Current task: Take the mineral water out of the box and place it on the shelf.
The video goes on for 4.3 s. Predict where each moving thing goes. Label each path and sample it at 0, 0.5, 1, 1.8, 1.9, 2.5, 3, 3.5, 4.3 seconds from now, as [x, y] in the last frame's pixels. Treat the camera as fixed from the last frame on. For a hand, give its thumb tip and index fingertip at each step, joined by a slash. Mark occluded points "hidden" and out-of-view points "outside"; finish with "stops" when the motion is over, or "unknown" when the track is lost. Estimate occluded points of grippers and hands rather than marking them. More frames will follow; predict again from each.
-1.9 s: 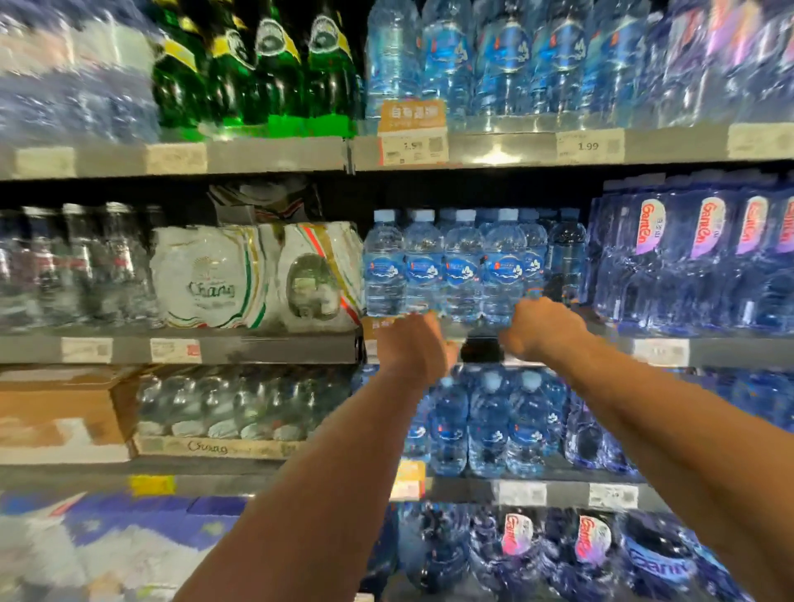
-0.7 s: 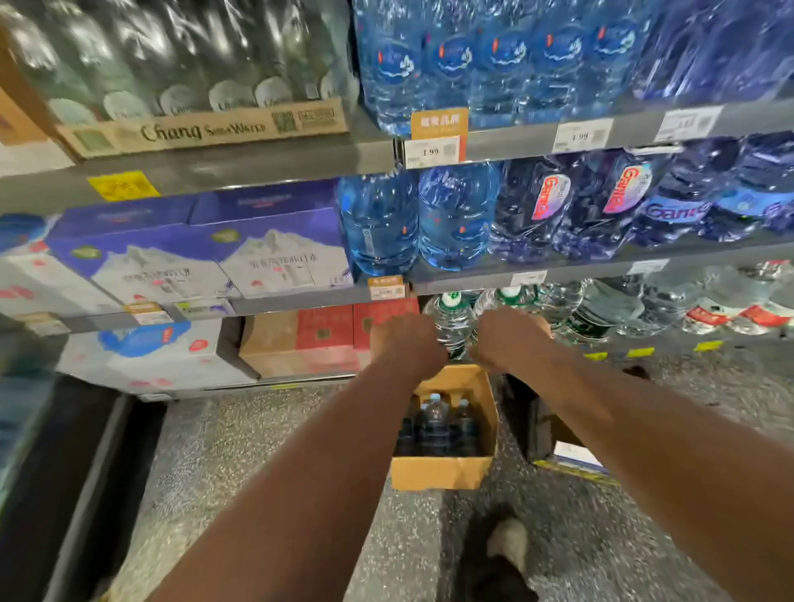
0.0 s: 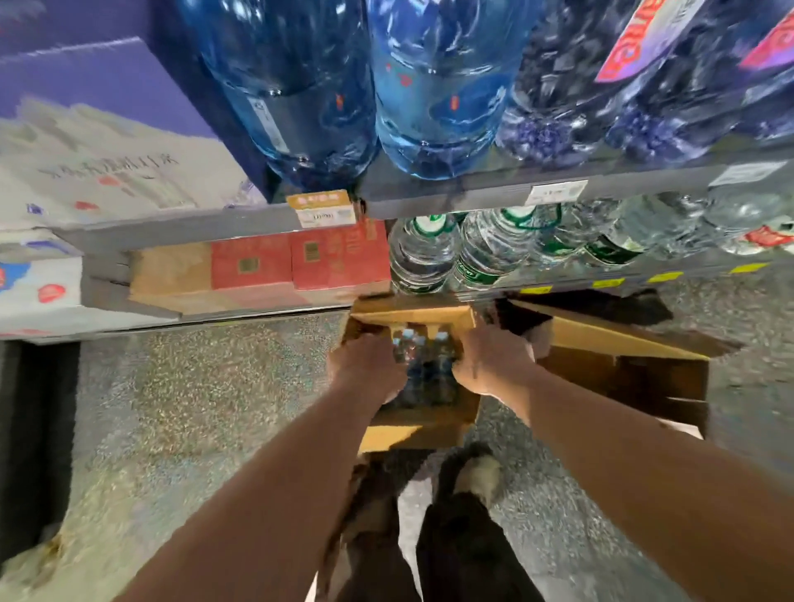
small blue-label water bottle: hidden [364, 352] [376, 369] [386, 372] [384, 372] [390, 374] [360, 391] [14, 381] hidden
small blue-label water bottle: [411, 365] [411, 365] [409, 366] [413, 370] [411, 370] [423, 370] [413, 380] [268, 337] hidden
left hand: [393, 366]/[385, 352] [379, 380]/[375, 376] [381, 386]/[364, 384] [398, 389]/[373, 378] [397, 389]/[376, 380] [409, 387]/[378, 386] [390, 427]/[358, 408] unknown
right hand: [466, 362]/[468, 345] [417, 381]/[427, 386] [399, 384]/[416, 374] [397, 395]/[423, 382] [395, 397]/[415, 386] [406, 406]/[427, 389] [381, 434]/[411, 403] outside/[339, 362] unknown

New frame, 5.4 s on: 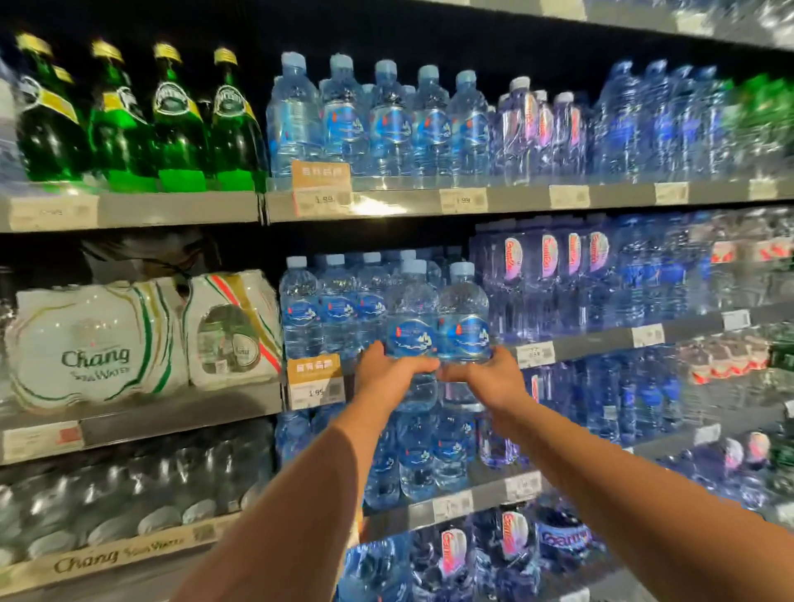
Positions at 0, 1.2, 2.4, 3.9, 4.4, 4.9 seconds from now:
small blue-label water bottle: [413, 335] [448, 296] [446, 295] [443, 300] [443, 300] hidden
small blue-label water bottle: [464, 335] [483, 296] [478, 293] [472, 296] [472, 296] hidden
left hand: [442, 355]/[397, 343] [466, 315]/[425, 297] [459, 324]/[431, 310] [434, 368]/[420, 363] outside/[328, 600] outside
right hand: [434, 373]/[463, 355] [463, 324]/[491, 311] [474, 327]/[491, 311] [467, 363]/[479, 361] [393, 593]/[400, 568] outside

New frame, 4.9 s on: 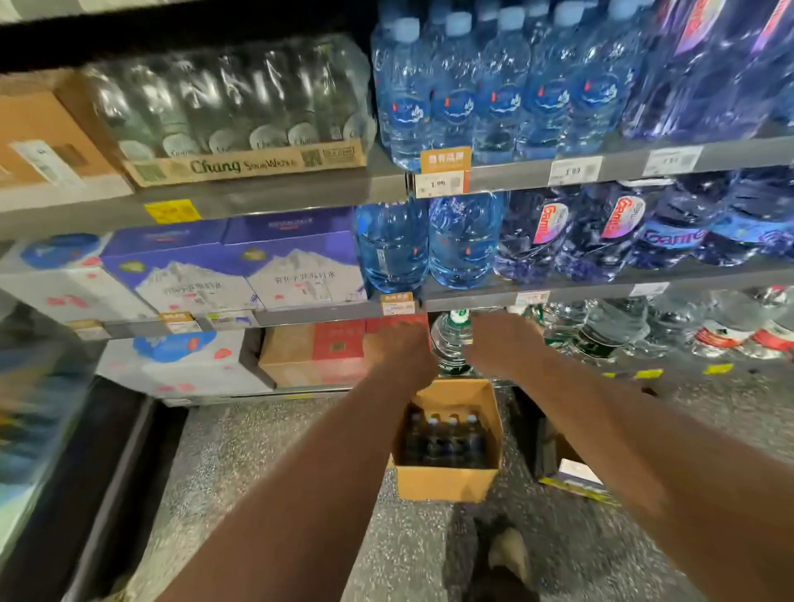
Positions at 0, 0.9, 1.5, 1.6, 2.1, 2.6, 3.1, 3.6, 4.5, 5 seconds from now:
small blue-label water bottle: [454, 442] [454, 442] [454, 442] [454, 442] [455, 442] [444, 433] [441, 413] [411, 394] [336, 284] [318, 152]
small blue-label water bottle: [475, 441] [475, 441] [475, 441] [475, 441] [475, 441] [467, 431] [467, 403] [446, 395] [399, 287] [416, 153]
left hand: [428, 348]/[416, 334] [440, 422]/[435, 420] [455, 456]/[448, 452] [456, 458]/[448, 452] [463, 452]/[448, 450] [455, 436]/[439, 436] [442, 401]/[437, 414] [426, 397]/[423, 395] [355, 292]/[352, 283] [349, 162]/[310, 136]
right hand: [474, 342]/[479, 335] [467, 421]/[473, 422] [470, 461]/[484, 458] [472, 461]/[482, 458] [469, 456]/[473, 455] [456, 448]/[462, 442] [453, 415]/[454, 408] [437, 403]/[434, 404] [372, 298]/[375, 293] [353, 187]/[410, 138]

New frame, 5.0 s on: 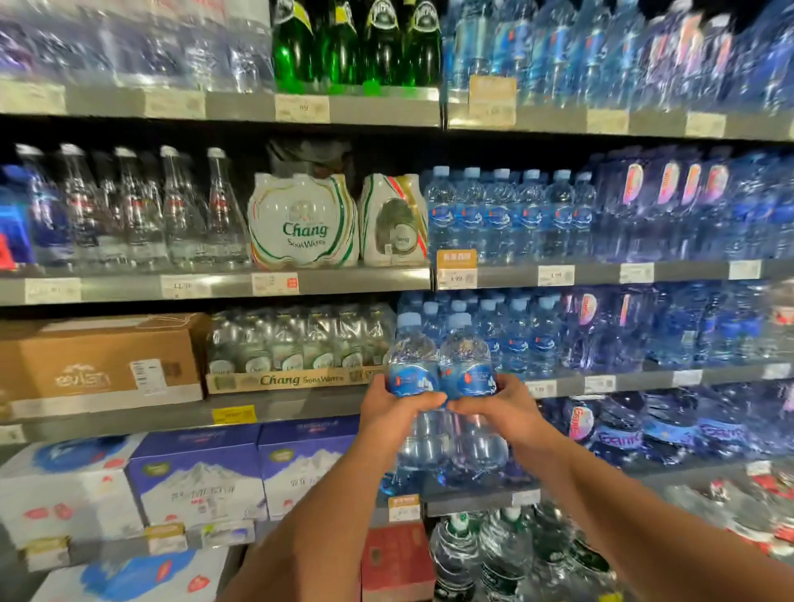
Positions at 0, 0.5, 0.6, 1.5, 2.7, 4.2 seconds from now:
small blue-label water bottle: [414, 389] [442, 307] [456, 291] [570, 205] [575, 213] [586, 218]
small blue-label water bottle: [471, 391] [492, 310] [504, 295] [599, 210] [598, 216] [613, 218]
left hand: [444, 398]/[412, 380] [469, 316]/[435, 301] [484, 302]/[449, 287] [587, 212]/[545, 201] [581, 234]/[539, 213] [544, 331]/[536, 325]
right hand: [447, 412]/[469, 383] [468, 327]/[496, 307] [479, 312]/[504, 295] [580, 220]/[600, 209] [577, 234]/[593, 223] [572, 335]/[571, 332]

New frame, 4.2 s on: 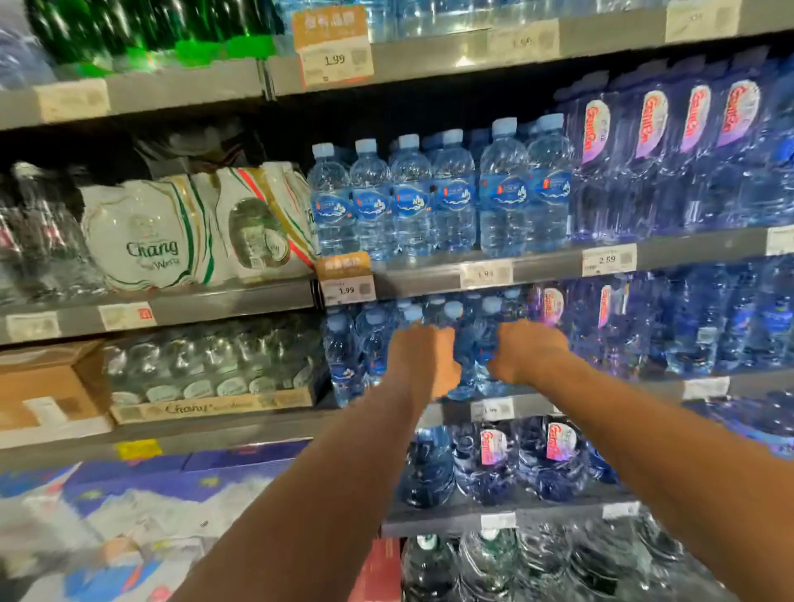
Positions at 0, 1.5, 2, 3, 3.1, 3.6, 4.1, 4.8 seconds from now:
small blue-label water bottle: hidden outside outside outside outside outside [298, 536] [279, 367]
small blue-label water bottle: hidden outside outside outside outside outside [345, 536] [330, 358]
left hand: [450, 354]/[444, 344] outside outside outside outside outside [307, 550]/[320, 530] [290, 376]/[289, 350]
right hand: [493, 357]/[501, 349] outside outside outside outside outside [312, 585]/[321, 574] [302, 409]/[313, 390]

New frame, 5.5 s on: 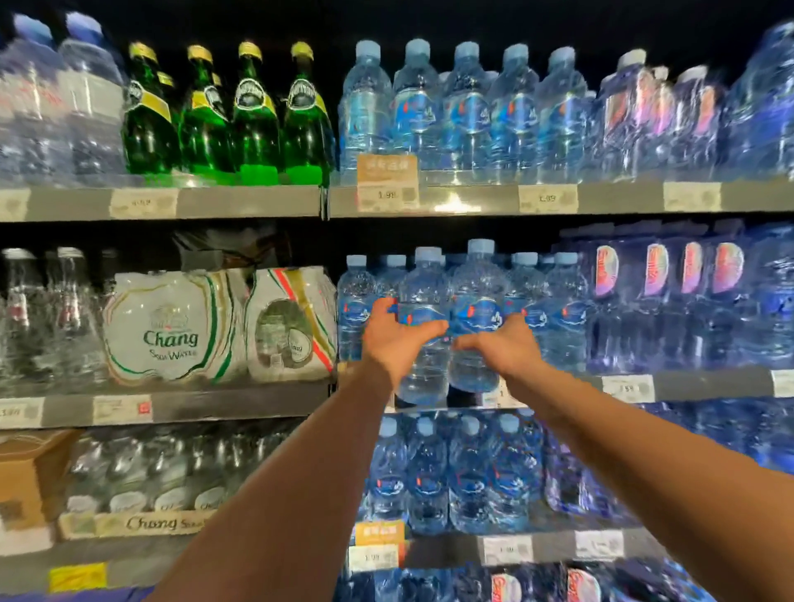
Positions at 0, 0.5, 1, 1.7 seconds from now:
small blue-label water bottle: [424, 325] [434, 307] [424, 316] [425, 315]
left hand: [447, 319]/[397, 292] [451, 307]/[428, 294] [440, 317]/[409, 315] [442, 327]/[405, 310]
right hand: [448, 341]/[486, 325] [453, 326]/[486, 311] [449, 341]/[480, 325] [467, 342]/[496, 332]

